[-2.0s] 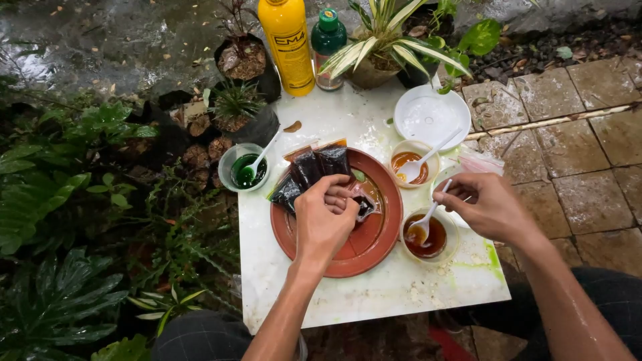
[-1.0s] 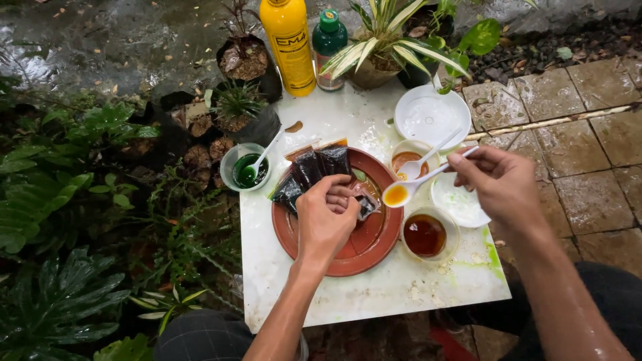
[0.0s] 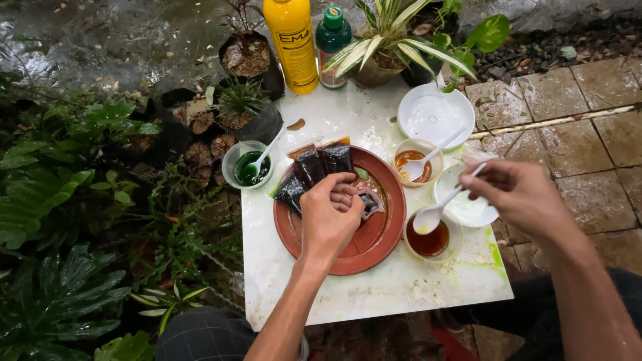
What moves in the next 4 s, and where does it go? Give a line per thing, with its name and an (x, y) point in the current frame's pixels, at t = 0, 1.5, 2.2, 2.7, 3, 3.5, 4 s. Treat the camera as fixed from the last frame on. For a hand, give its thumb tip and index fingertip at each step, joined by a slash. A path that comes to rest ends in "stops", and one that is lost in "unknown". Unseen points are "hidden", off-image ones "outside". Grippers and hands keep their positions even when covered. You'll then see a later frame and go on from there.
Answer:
white plastic spoon: (444, 202) (435, 192) (394, 195) (450, 182) (440, 209) (435, 211) (446, 203)
right hand: (466, 184)/(462, 178) (455, 173)/(454, 173) (406, 199)/(405, 190) (471, 167)/(471, 164) (454, 192)/(452, 188) (441, 195)/(442, 199) (463, 183)/(460, 180)

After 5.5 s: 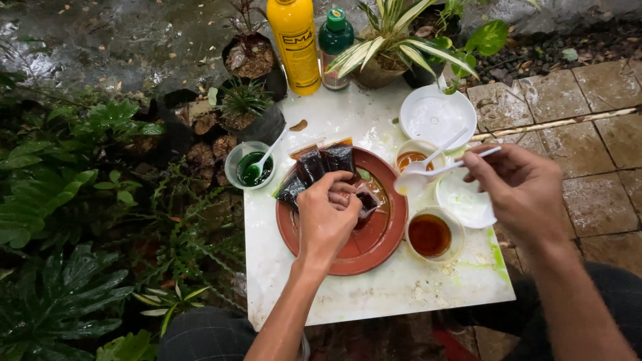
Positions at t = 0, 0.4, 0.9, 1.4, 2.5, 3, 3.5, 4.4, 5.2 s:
white plastic spoon: (441, 169) (445, 203) (435, 212) (444, 206) (402, 179) (432, 165) (446, 203) (443, 202) hidden
left hand: (352, 196)/(353, 176) (352, 197)/(355, 175) (354, 196)/(356, 176) (352, 196)/(356, 176) (355, 198)/(356, 177) (353, 197)/(356, 177) (353, 199)/(354, 177) (355, 201)/(355, 182) (358, 204)/(369, 190)
right hand: (467, 160)/(465, 155) (465, 187)/(462, 181) (440, 197)/(444, 201) (458, 185)/(454, 186) (417, 170)/(421, 163) (460, 157)/(458, 152) (465, 186)/(462, 178) (372, 230)/(372, 212) (388, 216)/(378, 212)

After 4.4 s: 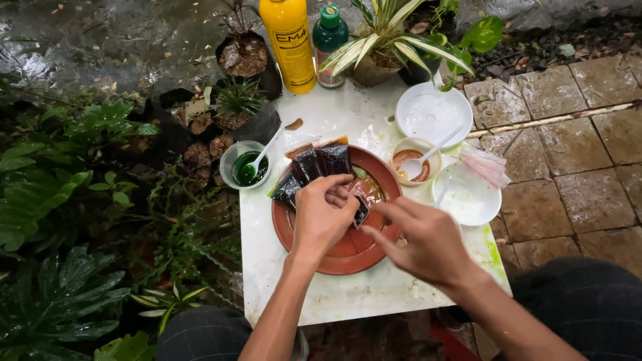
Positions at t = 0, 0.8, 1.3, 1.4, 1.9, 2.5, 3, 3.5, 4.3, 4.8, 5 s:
left hand: (351, 199)/(352, 180) (354, 202)/(365, 188) (362, 220)/(373, 185) (364, 217)/(372, 187) (362, 213)/(370, 185) (359, 207)/(367, 184) (356, 204)/(366, 188) (364, 202)/(370, 186) (358, 206)/(359, 175) (365, 207)/(368, 206) (362, 208)/(362, 205)
right hand: (368, 228)/(368, 210) (385, 214)/(375, 210) (392, 207)/(381, 209) (394, 208)/(381, 207) (382, 209)/(377, 196) (382, 205)/(375, 199) (378, 201)/(374, 195) (381, 200)/(377, 194) (380, 201)/(376, 196) (375, 203)/(371, 189) (376, 208)/(371, 186)

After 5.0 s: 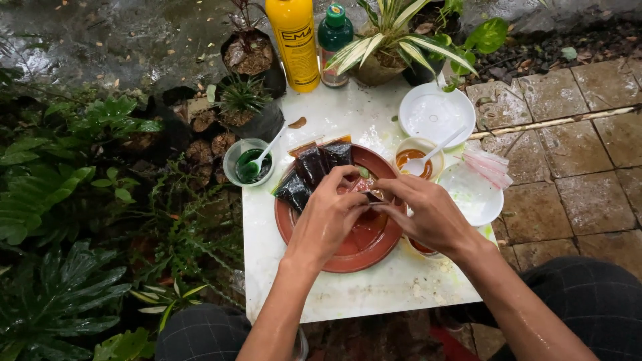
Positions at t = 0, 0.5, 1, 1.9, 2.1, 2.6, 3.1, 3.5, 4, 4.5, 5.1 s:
left hand: (364, 206)/(365, 203) (364, 206)/(366, 182) (365, 207)/(366, 180) (361, 207)/(363, 172) (360, 205)/(363, 170) (362, 209)/(365, 171) (364, 207)/(370, 173) (367, 207)/(375, 176) (357, 209)/(362, 173) stops
right hand: (378, 206)/(373, 185) (382, 202)/(378, 194) (384, 201)/(381, 195) (385, 201)/(383, 198) (382, 203)/(381, 197) (379, 202)/(373, 200) (372, 205)/(367, 201) (375, 203)/(371, 202) (377, 202)/(372, 199) (370, 204)/(368, 199) (369, 203)/(364, 202)

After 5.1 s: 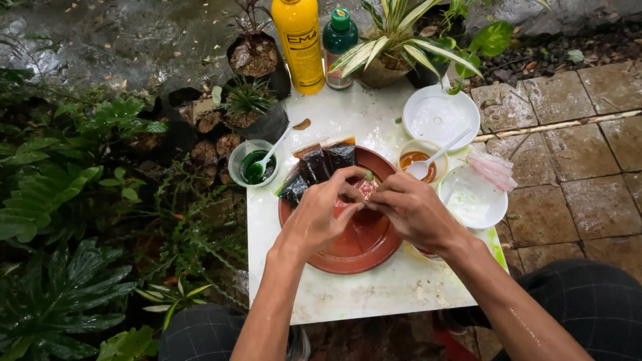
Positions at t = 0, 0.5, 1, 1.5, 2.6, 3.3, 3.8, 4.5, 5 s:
small zip bag of dark liquid: (366, 210) (364, 210) (366, 211) (366, 210) (362, 211) (340, 178) (337, 177) (335, 178) (330, 183)
left hand: (360, 210)/(367, 172) (356, 209)/(362, 173) (364, 210)/(368, 178) (360, 207)/(366, 180) (356, 209)/(362, 177) (330, 168)/(329, 148) (321, 167)/(320, 147) (315, 170)/(309, 145) (328, 177)/(315, 148)
right hand: (372, 204)/(368, 203) (373, 204)/(370, 202) (373, 207)/(370, 205) (374, 205)/(371, 203) (377, 206)/(373, 204) (387, 196)/(388, 182) (431, 200)/(421, 178) (436, 249)/(437, 190) (493, 163)/(503, 156)

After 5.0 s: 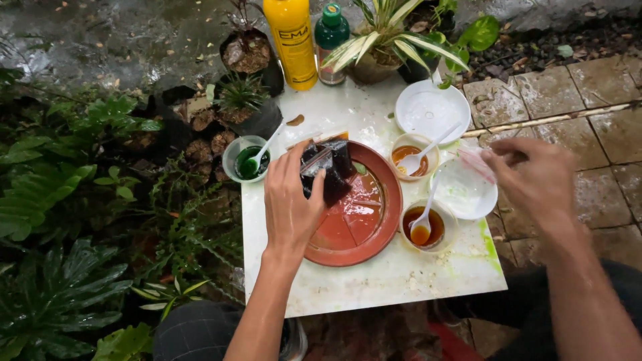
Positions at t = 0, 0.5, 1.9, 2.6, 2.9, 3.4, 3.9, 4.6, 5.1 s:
clear plastic cup: (413, 157) (414, 158) (444, 148) (438, 197) (438, 214) (444, 221) (433, 170) (374, 121) (371, 120)
white plastic spoon: (428, 148) (425, 152) (476, 141) (468, 210) (458, 242) (456, 259) (462, 161) (390, 120) (390, 119)
left hand: (322, 171)/(308, 142) (324, 176)/(310, 145) (394, 197)/(385, 157) (415, 225)/(412, 201) (411, 232)/(410, 220) (415, 231)/(411, 230) (394, 202)/(377, 151) (331, 178)/(297, 137) (311, 166)/(290, 135)
right hand: (483, 156)/(493, 148) (433, 147)/(444, 143) (475, 142)/(480, 148) (465, 219)/(474, 206) (455, 250)/(462, 242) (454, 263)/(455, 260) (464, 154)/(473, 158) (399, 117)/(403, 118) (498, 160)/(514, 144)

